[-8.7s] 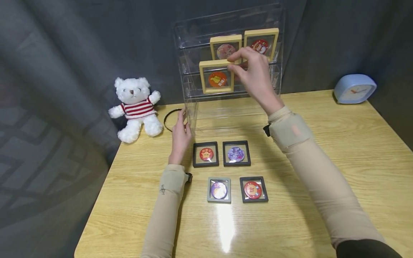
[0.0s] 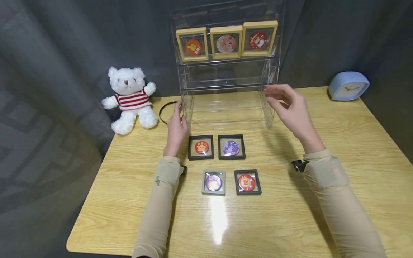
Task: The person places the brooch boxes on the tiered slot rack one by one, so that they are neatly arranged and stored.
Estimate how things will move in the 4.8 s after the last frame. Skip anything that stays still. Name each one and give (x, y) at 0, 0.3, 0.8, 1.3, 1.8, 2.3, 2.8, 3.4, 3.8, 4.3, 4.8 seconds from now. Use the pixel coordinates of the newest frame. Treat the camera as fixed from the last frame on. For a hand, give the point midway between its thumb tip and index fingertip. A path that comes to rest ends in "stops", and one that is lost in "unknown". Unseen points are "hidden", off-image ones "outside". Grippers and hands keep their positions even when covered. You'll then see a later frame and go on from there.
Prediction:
right hand: (270, 92) (262, 101) (251, 117) (245, 129) (244, 136) (242, 142) (242, 146) (243, 146) (243, 143) (243, 133) (244, 130)

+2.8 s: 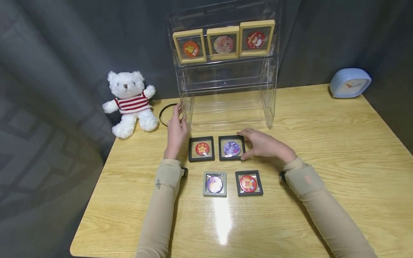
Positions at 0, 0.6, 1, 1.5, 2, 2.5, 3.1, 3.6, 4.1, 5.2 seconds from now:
black brooch box with purple badge: (232, 148) (232, 148) (232, 145) (232, 146) (234, 142) (236, 136) (243, 109) (241, 90) (246, 68) (255, 63)
right hand: (242, 146) (243, 146) (243, 144) (243, 134) (244, 131) (248, 124) (258, 95) (258, 74) (263, 51) (272, 48)

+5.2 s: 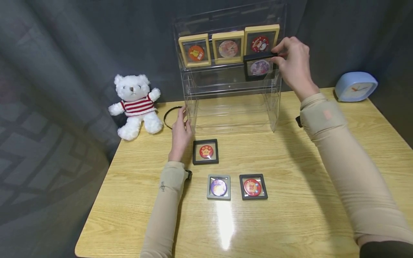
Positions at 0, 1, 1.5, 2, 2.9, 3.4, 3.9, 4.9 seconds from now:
right hand: (276, 52) (275, 56) (277, 56) (279, 58) (267, 65) (253, 81) (237, 98) (217, 136)

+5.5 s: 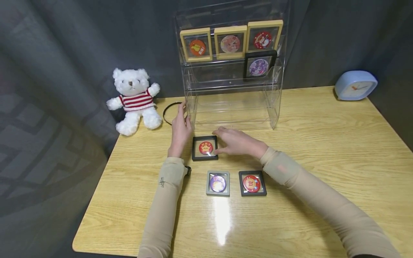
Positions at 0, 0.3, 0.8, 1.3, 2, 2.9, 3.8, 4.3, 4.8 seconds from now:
right hand: (216, 143) (216, 146) (214, 147) (213, 147) (212, 146) (212, 146) (216, 143) (216, 138) (217, 134)

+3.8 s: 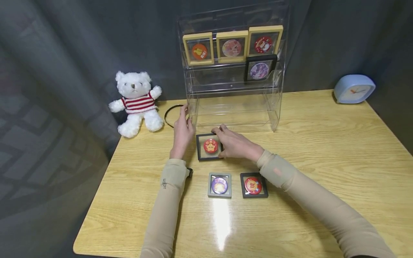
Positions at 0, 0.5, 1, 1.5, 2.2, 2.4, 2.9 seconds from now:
black brooch box with red star badge: (210, 146) (211, 147) (212, 147) (213, 136) (221, 97) (223, 88) (228, 68)
right hand: (218, 145) (218, 140) (218, 136) (220, 126) (232, 87) (236, 75) (240, 56)

